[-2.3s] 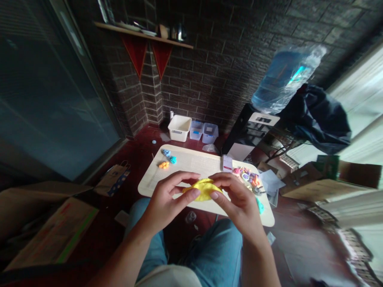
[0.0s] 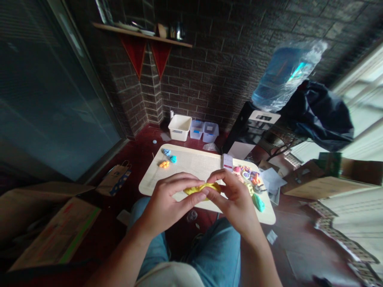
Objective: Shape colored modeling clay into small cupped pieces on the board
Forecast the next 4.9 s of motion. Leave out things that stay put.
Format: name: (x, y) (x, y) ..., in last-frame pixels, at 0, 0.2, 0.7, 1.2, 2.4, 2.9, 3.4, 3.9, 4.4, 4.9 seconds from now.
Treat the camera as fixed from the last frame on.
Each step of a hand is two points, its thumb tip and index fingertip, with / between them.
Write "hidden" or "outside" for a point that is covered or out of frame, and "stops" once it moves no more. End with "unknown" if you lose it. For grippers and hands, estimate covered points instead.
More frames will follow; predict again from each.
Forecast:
yellow modeling clay: (203, 189) (204, 191) (204, 190) (204, 191) (209, 184) (205, 188) (206, 190) (205, 193) (207, 192) (208, 194)
left hand: (202, 192)/(207, 185) (201, 188)/(201, 183) (200, 190)/(201, 180) (199, 189)/(203, 186) (201, 185)/(209, 180) (206, 188)/(207, 184) (206, 190)/(207, 185) (206, 191)/(209, 190) (205, 190)/(209, 190) (211, 192)/(214, 191)
right hand: (203, 186)/(208, 185) (207, 191)/(210, 184) (212, 192)/(214, 189) (211, 193)/(208, 191) (209, 187)/(211, 181) (210, 187)/(212, 184) (213, 196)/(216, 191) (213, 197)/(213, 192) (212, 196)/(211, 195) (215, 193)/(221, 189)

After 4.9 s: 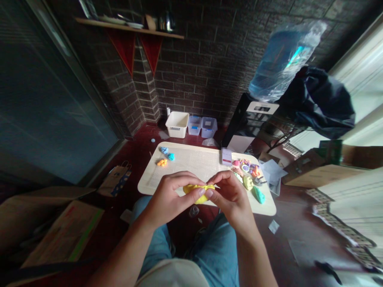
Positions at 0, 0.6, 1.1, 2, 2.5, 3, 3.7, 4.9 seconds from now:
yellow modeling clay: (200, 192) (207, 183) (213, 193) (243, 197) (251, 197) stops
orange modeling clay: (162, 162) (162, 162) (162, 162) (162, 162) (166, 162) (164, 156) (180, 179) (224, 195)
left hand: (203, 189)/(207, 188) (196, 178)/(198, 179) (203, 183)/(205, 181) (190, 197)/(187, 194) (170, 159)/(167, 156) (169, 154)/(167, 152) (182, 162)/(180, 179) (198, 191)/(201, 192)
right hand: (207, 190)/(214, 185) (220, 184)/(221, 179) (219, 197)/(217, 193) unknown

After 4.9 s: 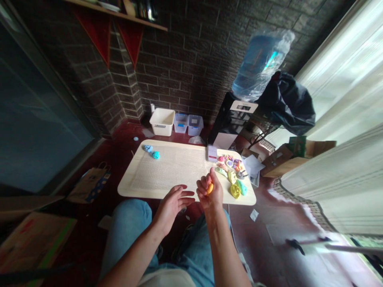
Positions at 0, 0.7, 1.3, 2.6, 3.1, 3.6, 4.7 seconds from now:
orange modeling clay: (209, 189) (181, 198) (192, 191) (174, 190) (184, 186) (192, 195) (187, 189)
left hand: (183, 187)/(187, 188) (180, 175)/(183, 198) (177, 175)/(190, 176) (179, 167)/(177, 187) (175, 169)/(188, 170) (182, 176)/(195, 178) (196, 186)/(198, 178)
right hand: (215, 165)/(210, 183) (207, 183)/(196, 176) (199, 176)/(188, 185) (202, 184)/(194, 179) (189, 175)/(178, 180) (207, 168)/(199, 191) (210, 172)/(202, 162)

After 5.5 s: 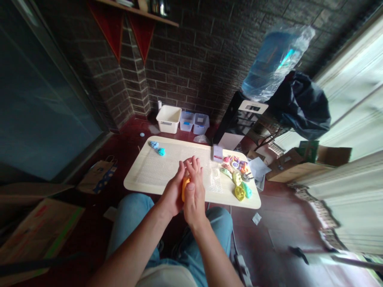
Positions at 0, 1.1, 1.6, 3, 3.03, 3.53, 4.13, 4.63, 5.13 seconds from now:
orange modeling clay: (186, 188) hidden (180, 197) (192, 194) (191, 192) (179, 192) (193, 187) (205, 195) (187, 190)
left hand: (181, 162)/(195, 164) (190, 171)/(201, 172) (186, 165)/(181, 188) (185, 182)/(193, 174) (186, 184)/(195, 177) (184, 169)/(182, 189) (178, 169)/(190, 174) (183, 174)/(193, 182) (183, 170)/(191, 181)
right hand: (189, 183)/(186, 163) (203, 171)/(194, 170) (214, 182)/(203, 182) (209, 173)/(200, 171) (213, 174)/(203, 170) (201, 187)/(194, 181) (197, 176)/(190, 173) (214, 168)/(207, 190) (216, 178)/(195, 170)

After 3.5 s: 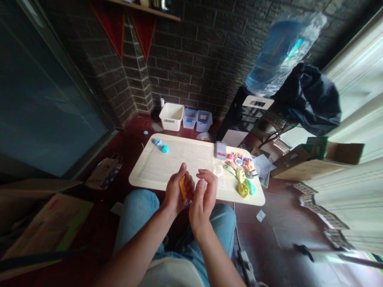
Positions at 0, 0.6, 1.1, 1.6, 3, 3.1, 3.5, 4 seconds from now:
orange modeling clay: (183, 187) (196, 183) (208, 190) (190, 185) (211, 191) (209, 190) (190, 192) (190, 197)
left hand: (187, 164)/(186, 184) (181, 165)/(193, 170) (186, 169)/(196, 178) (186, 166)/(194, 177) (192, 176)/(201, 180) (192, 174)/(201, 178) (187, 172)/(197, 184) (196, 177)/(188, 193)
right hand: (204, 182)/(197, 177) (200, 171)/(193, 169) (217, 163)/(210, 186) (219, 173)/(198, 166) (218, 165)/(213, 188) (215, 166)/(211, 189) (214, 175)/(202, 168) (205, 171)/(194, 170)

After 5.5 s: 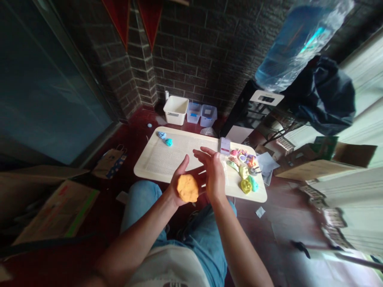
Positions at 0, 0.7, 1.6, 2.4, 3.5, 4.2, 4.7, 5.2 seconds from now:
orange modeling clay: (188, 188) (198, 177) (207, 183) hidden (184, 179) hidden hidden (190, 182)
left hand: (187, 155)/(206, 162) (187, 165)/(190, 169) (220, 190)/(220, 171) (186, 156)/(192, 151) (186, 161)/(189, 173) (173, 157)/(186, 150) (178, 161)/(181, 145) unknown
right hand: (217, 155)/(200, 151) (203, 160)/(194, 166) unknown

